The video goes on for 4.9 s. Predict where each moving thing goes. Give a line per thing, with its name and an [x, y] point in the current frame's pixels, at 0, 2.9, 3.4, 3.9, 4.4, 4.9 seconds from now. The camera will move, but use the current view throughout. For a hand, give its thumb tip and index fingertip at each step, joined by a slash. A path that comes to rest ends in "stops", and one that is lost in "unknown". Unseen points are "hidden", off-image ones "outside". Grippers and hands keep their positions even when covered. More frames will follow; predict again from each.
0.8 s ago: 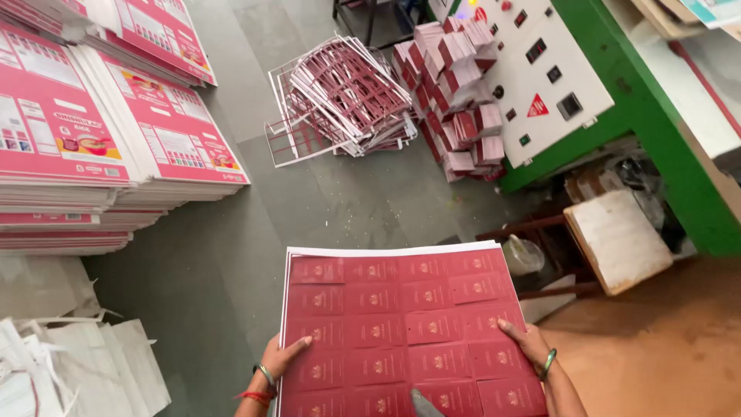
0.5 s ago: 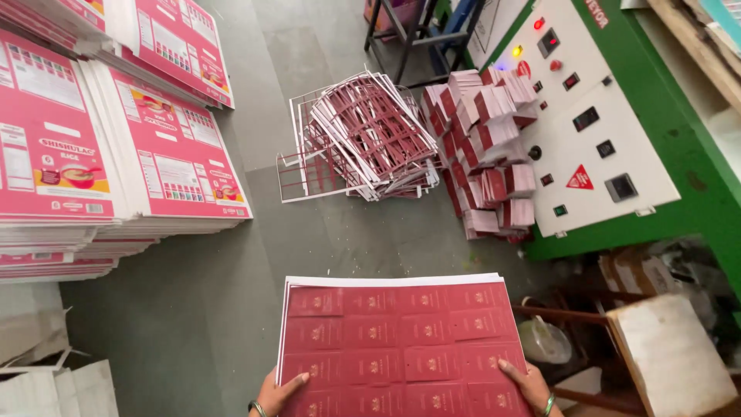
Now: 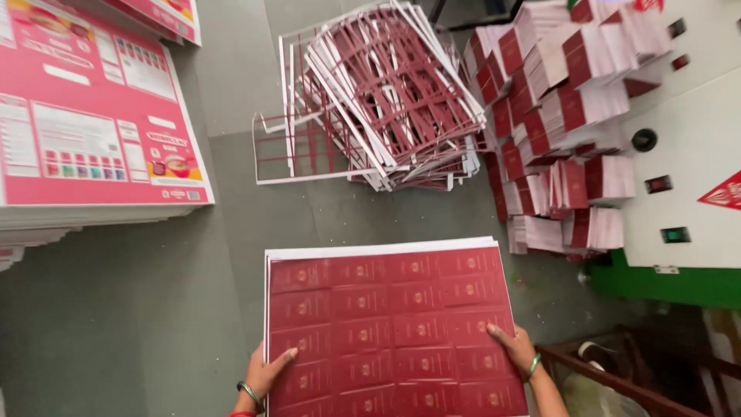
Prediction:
stack of maroon printed sheets: [391, 334] outside stops

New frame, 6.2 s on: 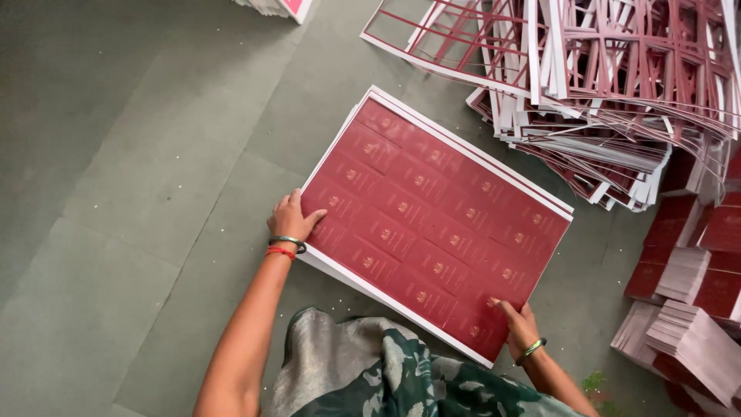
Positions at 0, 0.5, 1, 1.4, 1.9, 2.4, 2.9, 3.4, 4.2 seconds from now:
stack of maroon printed sheets: [431, 222] [420, 219] [489, 307] [457, 335] [394, 357] [312, 353] [223, 336] [353, 299] [442, 293]
left hand: [326, 212]/[298, 189] [315, 220]/[296, 210] [307, 255]/[286, 240] [323, 254]/[284, 236] [328, 308]/[286, 295] [356, 371]/[353, 333] [364, 384]/[357, 332] [324, 322]/[286, 273] [326, 241]/[299, 217]
right hand: [499, 302]/[500, 294] [494, 299]/[498, 293] [497, 327]/[501, 317] [502, 317]/[501, 318] [521, 322]/[528, 325] [426, 207]/[442, 178] [347, 192]/[361, 185] [516, 190]/[532, 180] [568, 227]/[581, 228]

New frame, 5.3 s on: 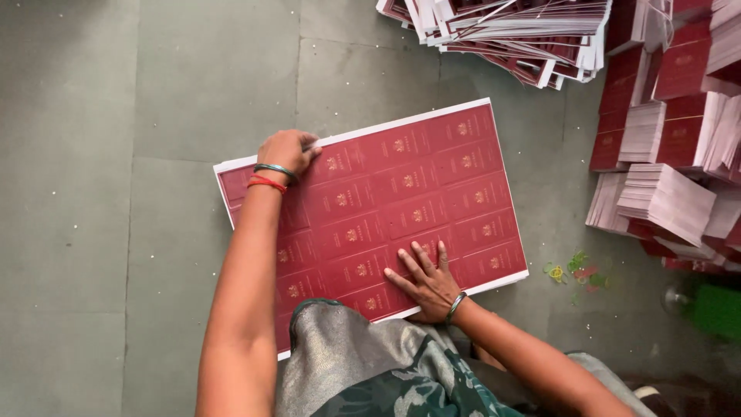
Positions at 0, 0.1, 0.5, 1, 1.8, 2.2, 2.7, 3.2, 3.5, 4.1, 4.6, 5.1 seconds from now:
stack of maroon printed sheets: [373, 227] [371, 236] [366, 227] [377, 219] [372, 210] [372, 217] [355, 217] [345, 209] [348, 211] [365, 215] [358, 213] [354, 215]
left hand: [319, 151]/[313, 141] [321, 153]/[315, 140] [346, 148]/[344, 132] [225, 186]/[205, 172] [257, 183]/[240, 167] [253, 168]/[246, 167] [243, 150]/[254, 160] [244, 148]/[261, 151] [252, 163]/[265, 157] [257, 167]/[228, 149] [225, 191]/[213, 179] [245, 185]/[234, 167]
right hand: [404, 323]/[387, 272] [407, 324]/[391, 268] [474, 223]/[524, 201] [339, 212]/[335, 179] [275, 187]/[268, 161] [281, 178]/[282, 143] [285, 178]/[286, 145] [283, 174]/[286, 140] [282, 174]/[287, 140] [279, 178]/[281, 137] [268, 188]/[279, 130] [246, 194]/[257, 135]

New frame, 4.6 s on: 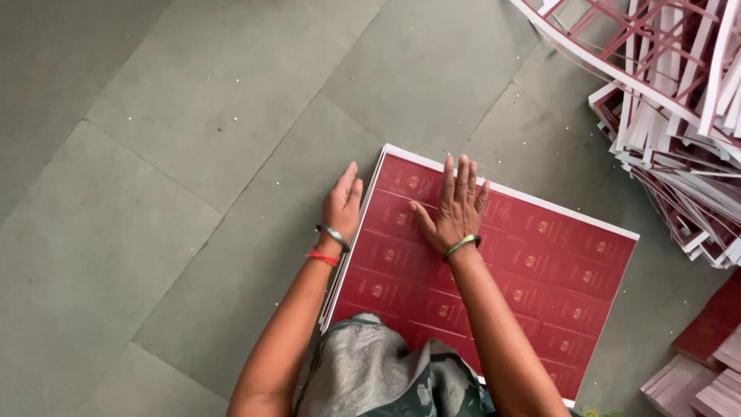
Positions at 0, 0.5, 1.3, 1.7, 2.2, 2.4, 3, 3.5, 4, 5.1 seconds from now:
left hand: [360, 182]/[353, 164] [377, 185]/[377, 164] [399, 155]/[397, 147] [398, 161]/[403, 152] [501, 197]/[495, 186] [496, 202]/[491, 189] [507, 224]/[512, 197] [550, 234]/[559, 208] [545, 239]/[560, 210] [363, 231]/[353, 212]
right hand: [408, 205]/[451, 162] [387, 199]/[431, 156] [555, 227]/[572, 213] [552, 233]/[582, 211] [419, 380]/[427, 384] [420, 378]/[427, 384] [424, 392]/[431, 394] [472, 412]/[475, 407] [482, 402]/[486, 404] [605, 300]/[595, 324]

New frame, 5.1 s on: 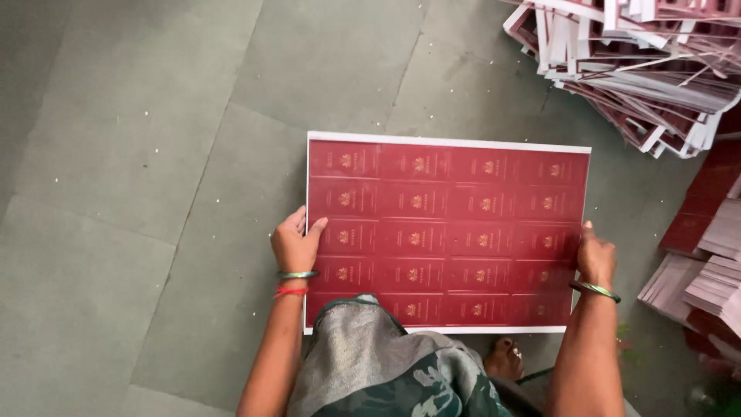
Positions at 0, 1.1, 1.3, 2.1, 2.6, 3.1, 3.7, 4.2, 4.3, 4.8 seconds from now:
left hand: [324, 221]/[310, 205] [317, 195]/[313, 194] [325, 199]/[310, 194] [305, 180]/[299, 173] [299, 195]/[301, 185] [304, 232]/[306, 223] [290, 254]/[304, 254] [301, 265]/[308, 268] [306, 260]/[304, 252] [322, 266]/[305, 249]
right hand: [587, 223]/[584, 248] [601, 201]/[586, 227] [593, 205]/[589, 236] [610, 180]/[581, 200] [609, 196]/[579, 214] [580, 231]/[575, 259] [581, 252]/[568, 280] [577, 254]/[564, 289] [583, 248]/[574, 277] [567, 243]/[570, 264]

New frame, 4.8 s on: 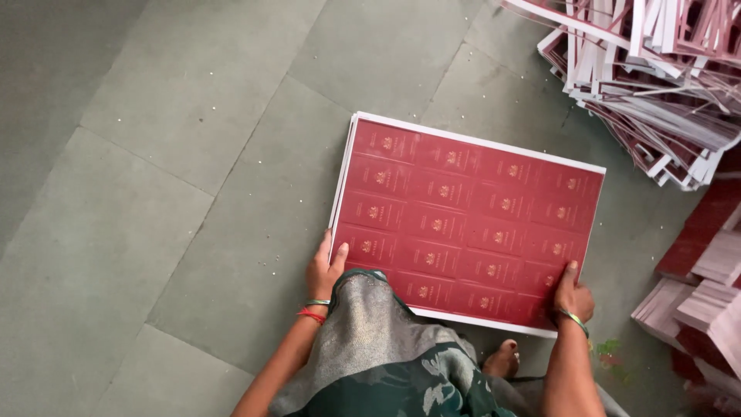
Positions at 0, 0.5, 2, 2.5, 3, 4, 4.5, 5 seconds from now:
small bundle of maroon cards: hidden hidden [393, 156] [393, 156] [396, 156] [379, 145] [389, 207] [374, 191]
left hand: [344, 243]/[328, 226] [347, 253]/[334, 234] [386, 132]/[389, 142] [379, 135]/[391, 152] [382, 171]/[399, 160] [374, 124]/[369, 149] [358, 163]/[350, 166] [363, 169]/[358, 194]
right hand: [573, 262]/[572, 285] [581, 259]/[579, 280] [410, 216]/[435, 180] [415, 145]/[414, 135] [430, 142]/[424, 132] [383, 162]/[400, 159] [401, 215]/[406, 199] [389, 191]/[398, 182]

